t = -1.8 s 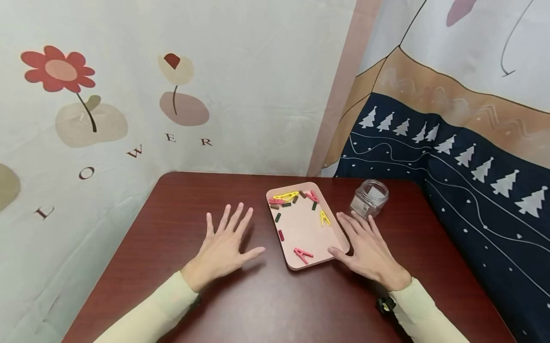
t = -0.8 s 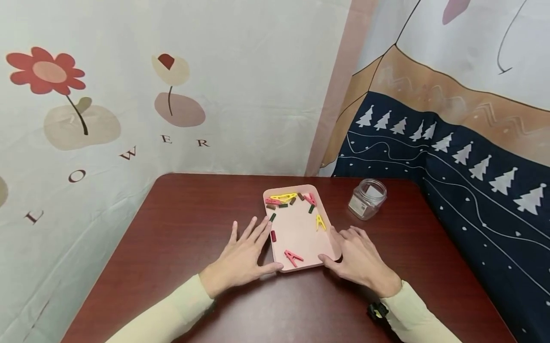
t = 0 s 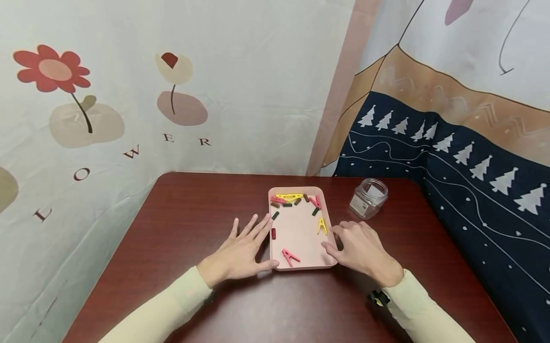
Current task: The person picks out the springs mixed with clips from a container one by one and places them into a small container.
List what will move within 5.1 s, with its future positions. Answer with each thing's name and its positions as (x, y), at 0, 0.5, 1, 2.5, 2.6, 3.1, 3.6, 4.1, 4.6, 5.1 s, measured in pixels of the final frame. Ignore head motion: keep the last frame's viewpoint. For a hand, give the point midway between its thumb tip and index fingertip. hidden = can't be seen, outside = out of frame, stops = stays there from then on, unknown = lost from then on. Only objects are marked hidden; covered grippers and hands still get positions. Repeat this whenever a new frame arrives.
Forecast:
brown spring: (275, 205) (275, 205) (275, 205) (276, 205) (275, 205) (276, 206) (277, 205) (281, 202) (292, 199) (312, 194)
right hand: (322, 243) (303, 216) (287, 208) (268, 207) (268, 207) (269, 208) (269, 206) (273, 205) (285, 201) (306, 196)

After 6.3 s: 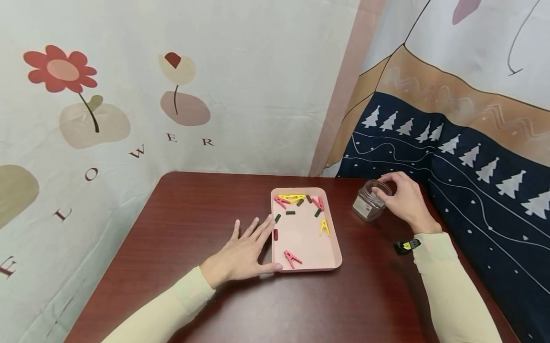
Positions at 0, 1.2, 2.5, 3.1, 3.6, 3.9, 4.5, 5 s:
right hand: (371, 186) (371, 187) (323, 200) (295, 208) (280, 211) (275, 214) (271, 219) (271, 220)

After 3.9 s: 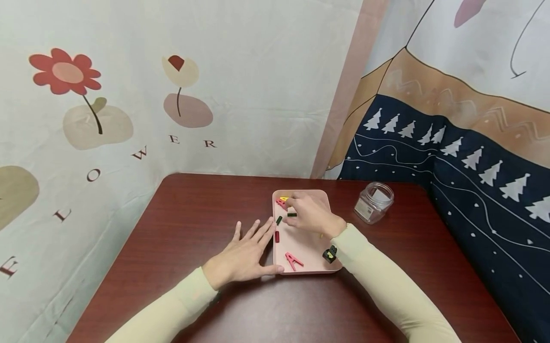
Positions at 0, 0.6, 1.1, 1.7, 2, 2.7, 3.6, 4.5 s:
green spring: (278, 220) (279, 219) (279, 218) (279, 218) (284, 213) (313, 202) (364, 186) (374, 188)
right hand: (277, 216) (273, 221) (272, 222) (273, 219) (277, 216) (307, 205) (357, 187) (369, 189)

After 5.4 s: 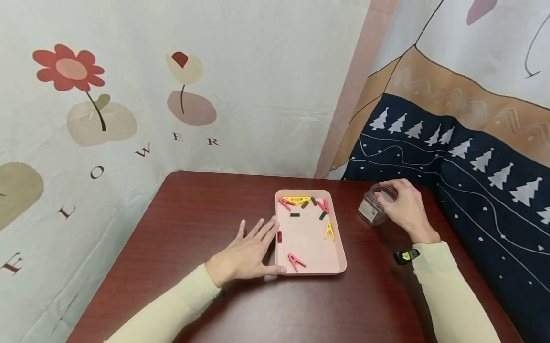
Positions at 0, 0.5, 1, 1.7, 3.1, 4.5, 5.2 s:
right hand: (373, 190) (370, 190) (362, 194) (336, 201) (286, 221) (272, 236) (274, 236)

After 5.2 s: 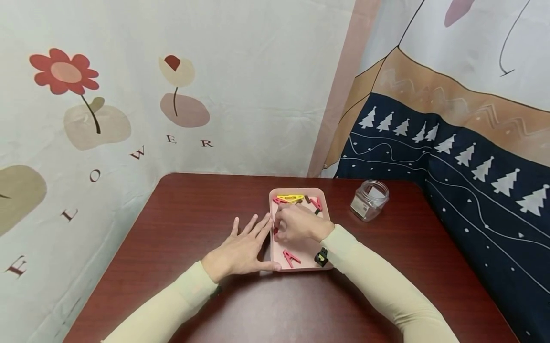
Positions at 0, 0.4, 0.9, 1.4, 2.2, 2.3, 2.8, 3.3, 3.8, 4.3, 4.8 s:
red spring: (276, 231) (277, 229) (281, 224) (288, 221) (308, 209) (312, 207) (332, 199) (360, 187) (370, 186) (371, 187) hidden
right hand: (268, 234) (270, 232) (275, 228) (281, 224) (302, 214) (305, 212) (326, 203) (353, 189) (365, 187) stops

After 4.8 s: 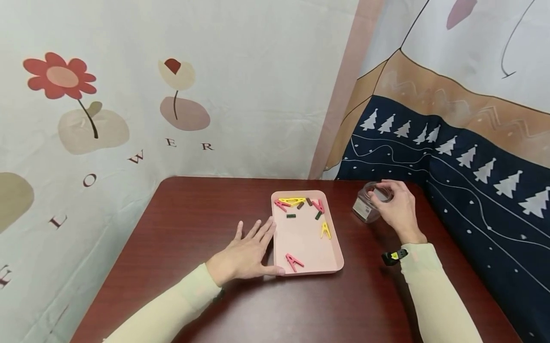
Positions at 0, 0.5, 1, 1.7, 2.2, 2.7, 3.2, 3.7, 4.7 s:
right hand: (367, 189) (367, 190) (367, 190) (346, 189) (323, 190) (304, 196) (300, 204) stops

